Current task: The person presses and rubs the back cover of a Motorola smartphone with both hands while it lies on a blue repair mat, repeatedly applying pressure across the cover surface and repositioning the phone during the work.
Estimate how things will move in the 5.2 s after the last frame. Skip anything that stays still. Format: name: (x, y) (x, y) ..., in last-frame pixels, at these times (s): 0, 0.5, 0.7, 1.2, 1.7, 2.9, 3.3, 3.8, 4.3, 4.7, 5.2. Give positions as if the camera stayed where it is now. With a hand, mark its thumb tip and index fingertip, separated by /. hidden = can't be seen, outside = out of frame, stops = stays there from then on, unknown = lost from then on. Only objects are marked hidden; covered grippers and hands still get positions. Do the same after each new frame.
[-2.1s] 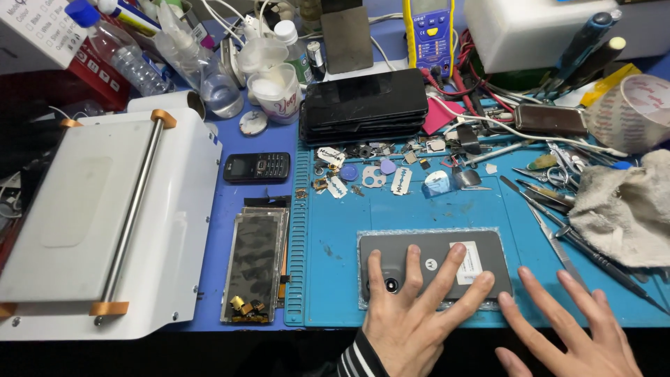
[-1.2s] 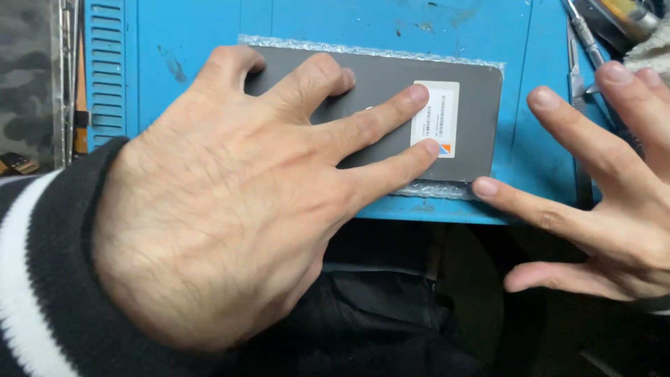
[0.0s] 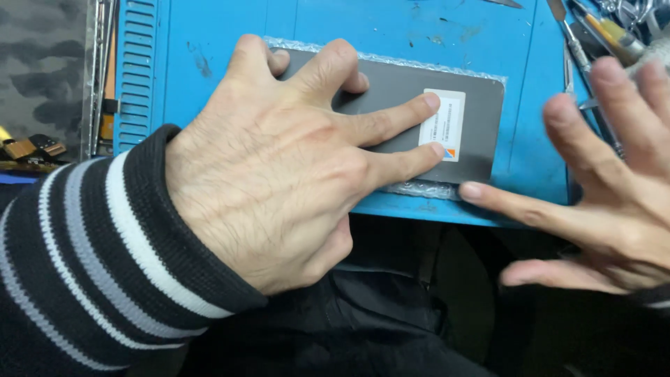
gray Motorola smartphone: (379, 118) (384, 121) (387, 117) (386, 115) (397, 114) (380, 103) (391, 91) (388, 97) (384, 104) (376, 111) (371, 108)
left hand: (335, 189)/(433, 133) (332, 186)/(433, 135) (332, 189)/(429, 130) (337, 191)/(422, 138) (337, 216)/(432, 152) (335, 216)/(440, 129) (345, 202)/(420, 143) (326, 215)/(413, 142) (326, 223)/(441, 130) (345, 224)/(431, 138) (340, 210)/(429, 138)
right hand: (511, 278)/(474, 183) (520, 253)/(489, 175) (441, 263)/(403, 166) (426, 256)/(387, 160) (445, 265)/(413, 171) (473, 192)/(415, 153) (394, 233)/(377, 168) (391, 239)/(371, 169) (435, 194)/(380, 157) (529, 177)/(470, 170) (487, 194)/(438, 165)

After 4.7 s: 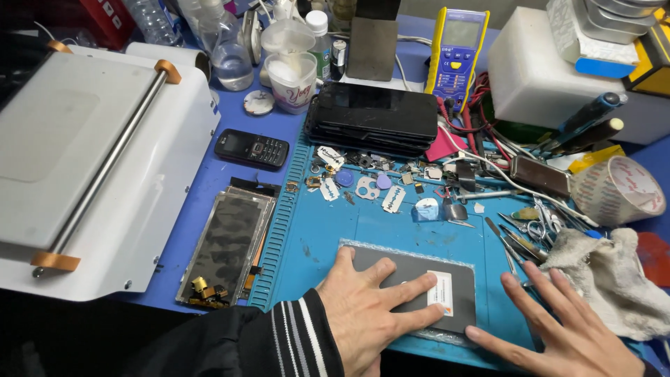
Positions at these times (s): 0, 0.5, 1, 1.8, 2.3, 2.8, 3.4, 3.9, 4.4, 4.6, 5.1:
gray Motorola smartphone: (408, 289) (406, 288) (408, 284) (410, 288) (411, 294) (416, 297) (416, 313) stops
left hand: (394, 367)/(443, 308) (389, 355)/(441, 307) (376, 361)/(440, 305) (381, 370)/(445, 308) outside/(447, 312) (377, 375)/(453, 313) (391, 367)/(448, 322) (390, 366)/(441, 317) (389, 361)/(443, 318) (392, 363)/(444, 319) (395, 362)/(444, 319)
right hand: (521, 343)/(473, 332) (490, 351)/(450, 326) (506, 354)/(463, 325) outside/(425, 319) (513, 363)/(468, 337) outside/(461, 338) outside/(480, 354) outside/(485, 356) outside/(462, 347) outside/(460, 345) outside/(462, 350)

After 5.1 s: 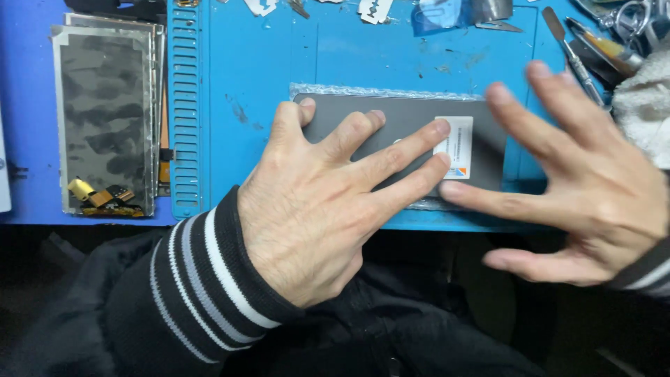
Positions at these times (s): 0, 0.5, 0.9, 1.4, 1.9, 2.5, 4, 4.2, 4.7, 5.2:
right hand: (494, 253)/(455, 189) (506, 248)/(458, 195) (529, 244)/(486, 188) (550, 244)/(505, 187) (541, 246)/(496, 188) (517, 245)/(460, 199) (443, 247)/(400, 189) (480, 251)/(446, 193) (506, 250)/(468, 195) (490, 257)/(452, 196)

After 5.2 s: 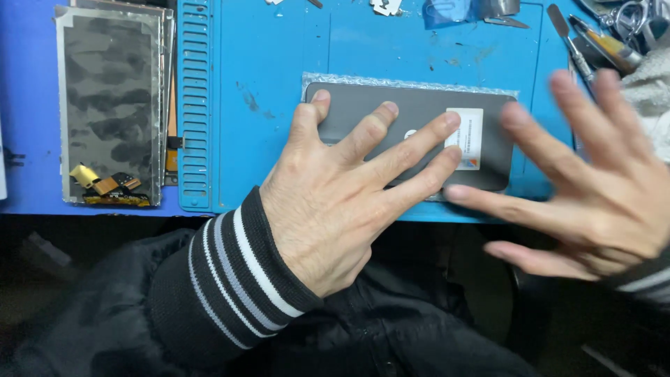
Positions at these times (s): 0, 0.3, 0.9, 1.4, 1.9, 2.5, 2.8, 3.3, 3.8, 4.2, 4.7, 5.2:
gray Motorola smartphone: (410, 136) (413, 128) (405, 144) (409, 142) (415, 141) (417, 140) (411, 142) (411, 146) (409, 147) (414, 150) (413, 171) (408, 169)
left hand: (358, 205)/(455, 140) (372, 204)/(452, 134) (390, 216)/(441, 170) (360, 239)/(445, 167) (371, 230)/(455, 165) (379, 226)/(442, 180) (366, 236)/(457, 164) (363, 241)/(455, 163) (362, 241)/(456, 162) (374, 235)/(461, 171) (379, 236)/(438, 187) (343, 244)/(408, 177)
right hand: (497, 247)/(459, 186) (449, 230)/(415, 163) (425, 240)/(402, 196) (425, 253)/(410, 197) (443, 255)/(427, 195) (432, 254)/(404, 203) (501, 254)/(480, 200) (470, 254)/(441, 203) (459, 242)/(422, 195) (439, 247)/(423, 202) (408, 252)/(387, 202) (524, 264)/(489, 213)

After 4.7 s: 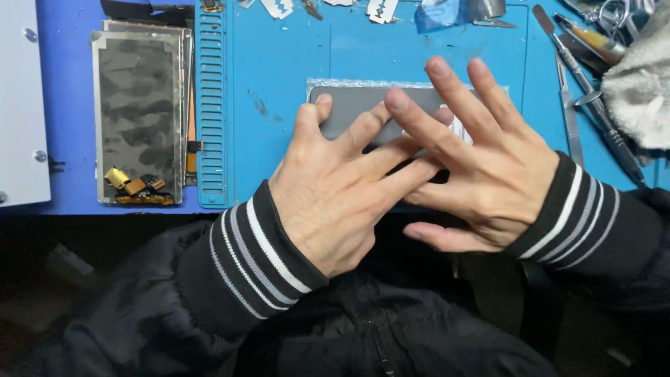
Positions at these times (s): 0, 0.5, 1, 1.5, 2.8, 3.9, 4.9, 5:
gray Motorola smartphone: (408, 135) (404, 136) (401, 126) (395, 129) (390, 130) stops
left hand: (376, 204)/(434, 147) (340, 213)/(403, 139) (343, 214)/(350, 118) (338, 211)/(348, 117) (341, 208)/(342, 123) (335, 206)/(338, 126) (333, 213)/(340, 121) (336, 209)/(341, 120)
right hand: (406, 220)/(384, 170) (526, 231)/(488, 179) (414, 211)/(366, 162) (389, 207)/(338, 159) (397, 212)/(358, 162) (365, 230)/(326, 158) (389, 218)/(342, 156) (404, 214)/(358, 155)

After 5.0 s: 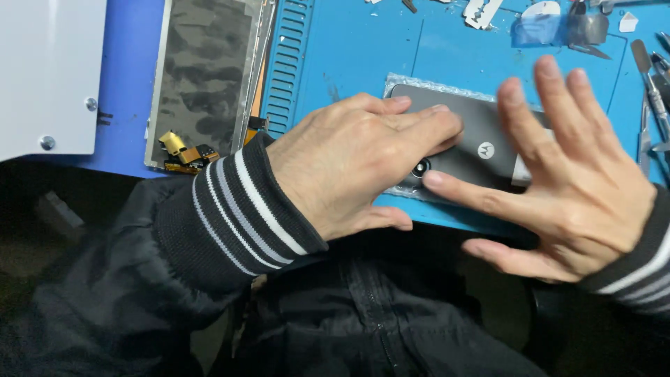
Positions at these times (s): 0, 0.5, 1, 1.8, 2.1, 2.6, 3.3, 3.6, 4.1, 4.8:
gray Motorola smartphone: (486, 150) (480, 150) (483, 150) (486, 151) (491, 153) (489, 152) (489, 148) (490, 148) (494, 151) (499, 155)
left hand: (398, 223)/(443, 134) (394, 226)/(439, 132) (391, 230)/(445, 130) (391, 226)/(447, 127) (399, 223)/(427, 162) (395, 222)/(455, 127) (406, 227)/(458, 152) (415, 225)/(458, 152) (444, 212)/(459, 163) (481, 263)/(551, 180)
right hand: (469, 242)/(437, 170) (445, 245)/(410, 169) (472, 247)/(447, 177) (514, 263)/(494, 194) (414, 244)/(394, 165) (439, 252)/(412, 173) (498, 255)/(465, 191) (455, 244)/(418, 172) (628, 274)/(642, 195) (501, 284)/(494, 214)

